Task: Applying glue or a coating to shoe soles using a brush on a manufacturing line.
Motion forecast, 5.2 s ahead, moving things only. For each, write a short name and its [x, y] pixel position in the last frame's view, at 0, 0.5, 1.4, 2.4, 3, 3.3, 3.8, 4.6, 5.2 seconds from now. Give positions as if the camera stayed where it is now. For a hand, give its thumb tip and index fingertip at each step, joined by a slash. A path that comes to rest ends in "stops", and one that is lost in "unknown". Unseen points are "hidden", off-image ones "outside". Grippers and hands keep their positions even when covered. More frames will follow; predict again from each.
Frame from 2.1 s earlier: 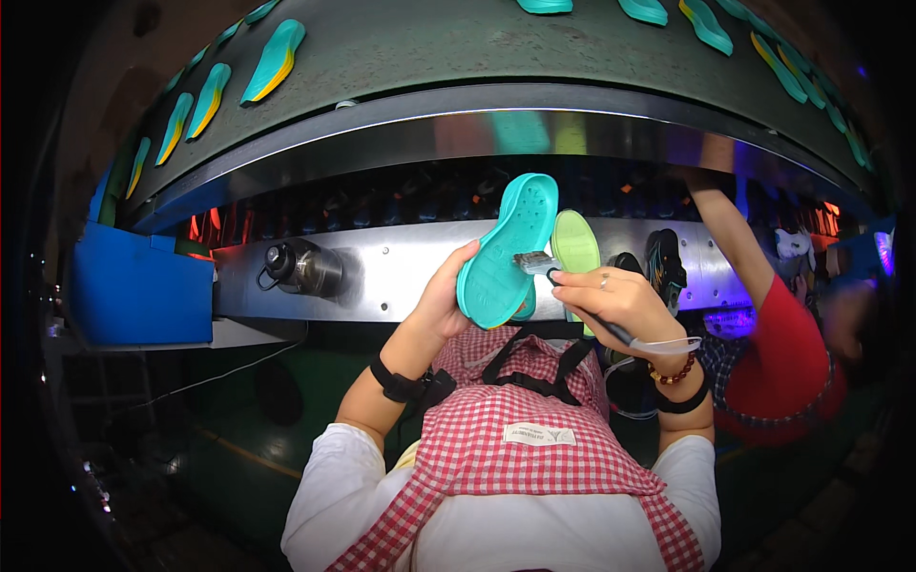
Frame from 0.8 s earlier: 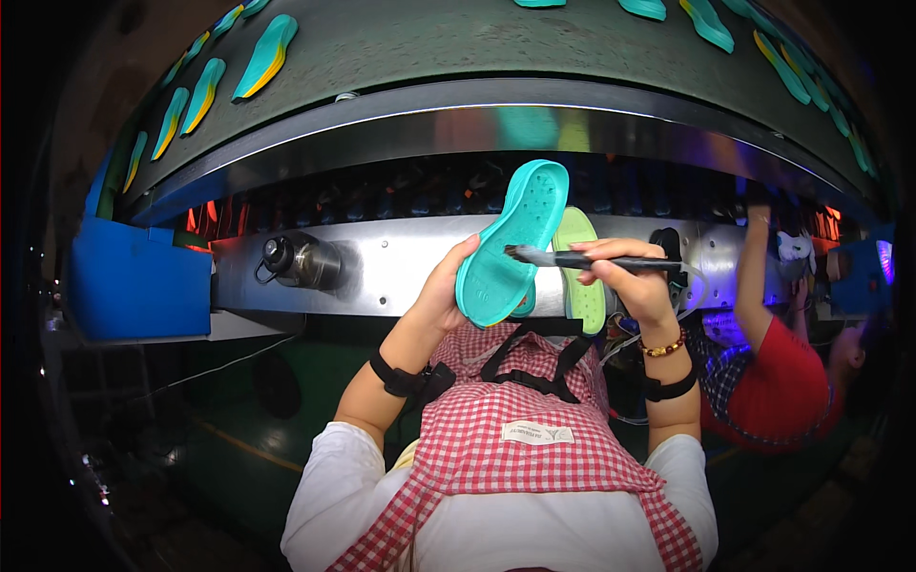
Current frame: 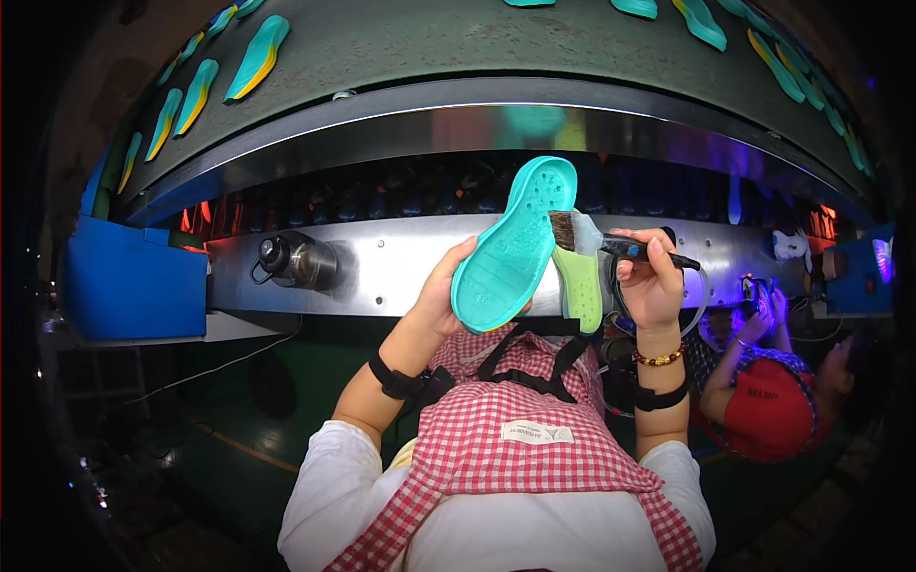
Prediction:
black-handled glue brush: [615, 246] [600, 262] [585, 278] [552, 304] [520, 315] [518, 315] [569, 245] [546, 301] [583, 247]
right hand: [657, 241]/[639, 235] [640, 249]/[624, 249] [580, 283]/[579, 270] [555, 315]/[548, 302] [518, 323]/[517, 310] [517, 316]/[519, 301] [565, 246]/[564, 233] [551, 298]/[541, 289] [582, 246]/[577, 236]

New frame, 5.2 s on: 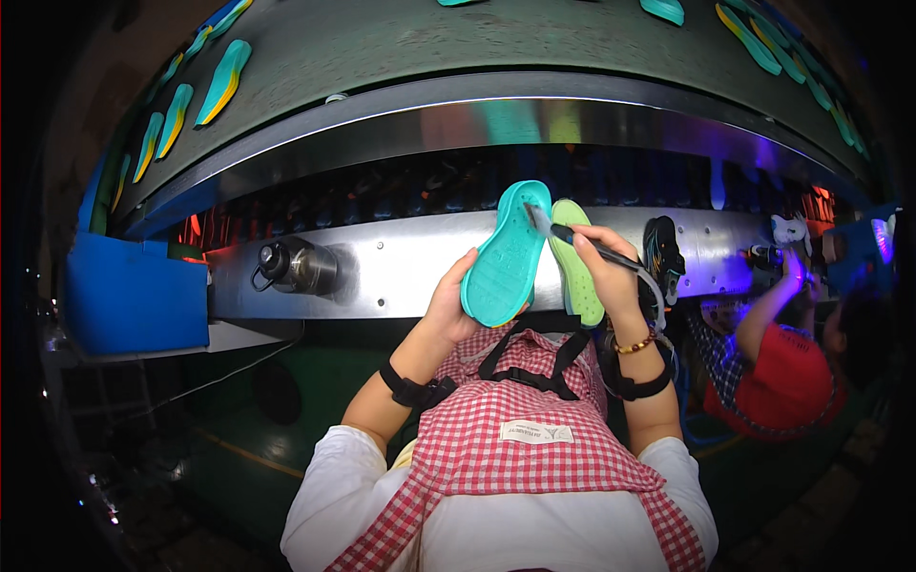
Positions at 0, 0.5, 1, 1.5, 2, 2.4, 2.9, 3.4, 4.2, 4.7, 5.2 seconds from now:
teal shoe sole with yellow trim: [507, 255] [491, 241] [497, 247] [496, 238] [504, 240] [499, 241] [496, 247] [477, 262] hidden hidden hidden
black-handled glue brush: [580, 240] [517, 268] [575, 243] [550, 290] [560, 275] [568, 266] [569, 252] [632, 247] [597, 238] [588, 256] [601, 256]
left hand: [475, 250]/[513, 250] [473, 237]/[499, 234] [462, 245]/[492, 241] [457, 240]/[493, 235] [459, 241]/[495, 235] [454, 239]/[495, 237] [454, 245]/[494, 244] [435, 252]/[466, 252] [573, 317]/[574, 310] [566, 321]/[564, 317] [560, 321]/[558, 318]
right hand: [578, 240]/[573, 229] [513, 283]/[513, 257] [595, 233]/[565, 239] [556, 285]/[541, 286] [561, 288]/[548, 286] [594, 246]/[567, 254] [609, 226]/[586, 240] [680, 234]/[656, 242] [597, 233]/[595, 233] [577, 245]/[579, 247] [623, 250]/[614, 254]

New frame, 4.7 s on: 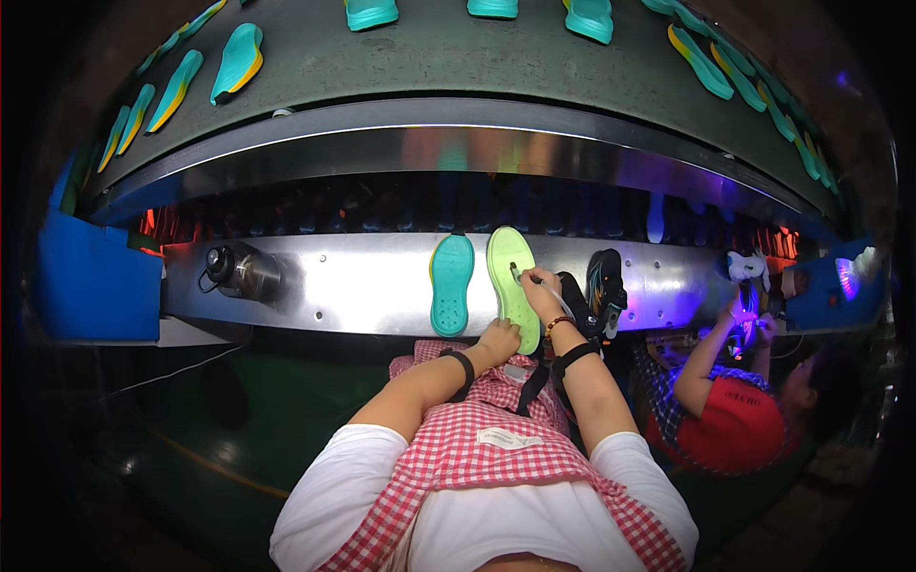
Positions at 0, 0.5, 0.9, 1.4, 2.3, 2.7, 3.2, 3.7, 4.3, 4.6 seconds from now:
teal shoe sole with yellow trim: [371, 13] [371, 13] [371, 13] [371, 13] [371, 13] [335, 45] [293, 90] [263, 229] [407, 340] [399, 312]
black-handled glue brush: [538, 285] [550, 286] [555, 285] [537, 288] [559, 270] [562, 284] [552, 277] [537, 244] [497, 283] [472, 266]
left hand: [512, 347]/[511, 343] [506, 346]/[504, 343] [475, 320]/[474, 316] [512, 358]/[507, 341] [409, 258]/[400, 269] [374, 35]/[367, 19] [352, 119]/[333, 115] [315, 253]/[343, 205] [383, 253]/[451, 257] [365, 249]/[433, 230]
right hand: [527, 274]/[529, 275] [573, 282]/[564, 286] [580, 277]/[571, 282] [533, 280]/[535, 286] [590, 263]/[575, 266] [585, 301]/[577, 281] [576, 289]/[573, 274] [567, 250]/[555, 234] [509, 286]/[500, 266] [489, 272]/[484, 254]

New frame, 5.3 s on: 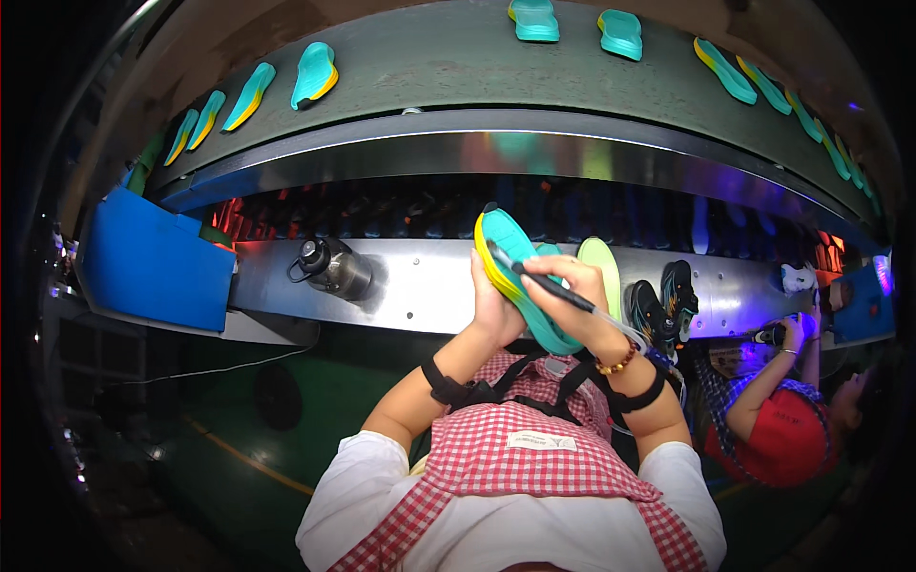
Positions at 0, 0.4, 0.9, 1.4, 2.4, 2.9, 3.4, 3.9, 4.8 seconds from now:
teal shoe sole with yellow trim: [524, 279] [531, 292] [502, 262] [453, 231] [579, 231] [557, 282] [527, 267] [519, 277] [474, 235]
black-handled glue brush: [541, 280] [585, 263] [592, 314] [590, 343] [590, 356] [611, 351] [600, 326] [584, 280] [598, 318]
left hand: [472, 252]/[526, 239] [473, 250]/[542, 243] [436, 231]/[521, 217] [374, 226]/[469, 182] [511, 242]/[547, 247] [530, 260]/[555, 272] [456, 242]/[501, 244] [455, 231]/[534, 222] [397, 215]/[488, 178]
right hand: [535, 285]/[535, 268] [573, 277]/[569, 262] [576, 330]/[569, 309] [581, 349]/[575, 330] [590, 375]/[580, 360] [614, 356]/[597, 346] [607, 343]/[602, 331] [571, 291]/[570, 273] [593, 335]/[584, 317]

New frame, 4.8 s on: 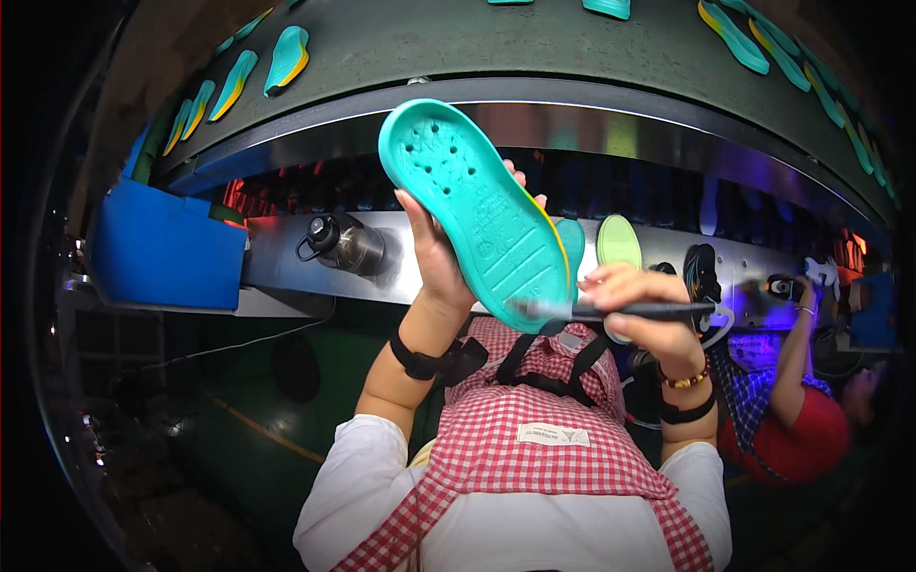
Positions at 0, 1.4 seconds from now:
teal shoe sole with yellow trim: [478, 214] [588, 260]
black-handled glue brush: [607, 310] [599, 341]
left hand: [391, 196]/[492, 154] [546, 225]/[578, 231]
right hand: [601, 328]/[592, 309] [599, 353]/[582, 345]

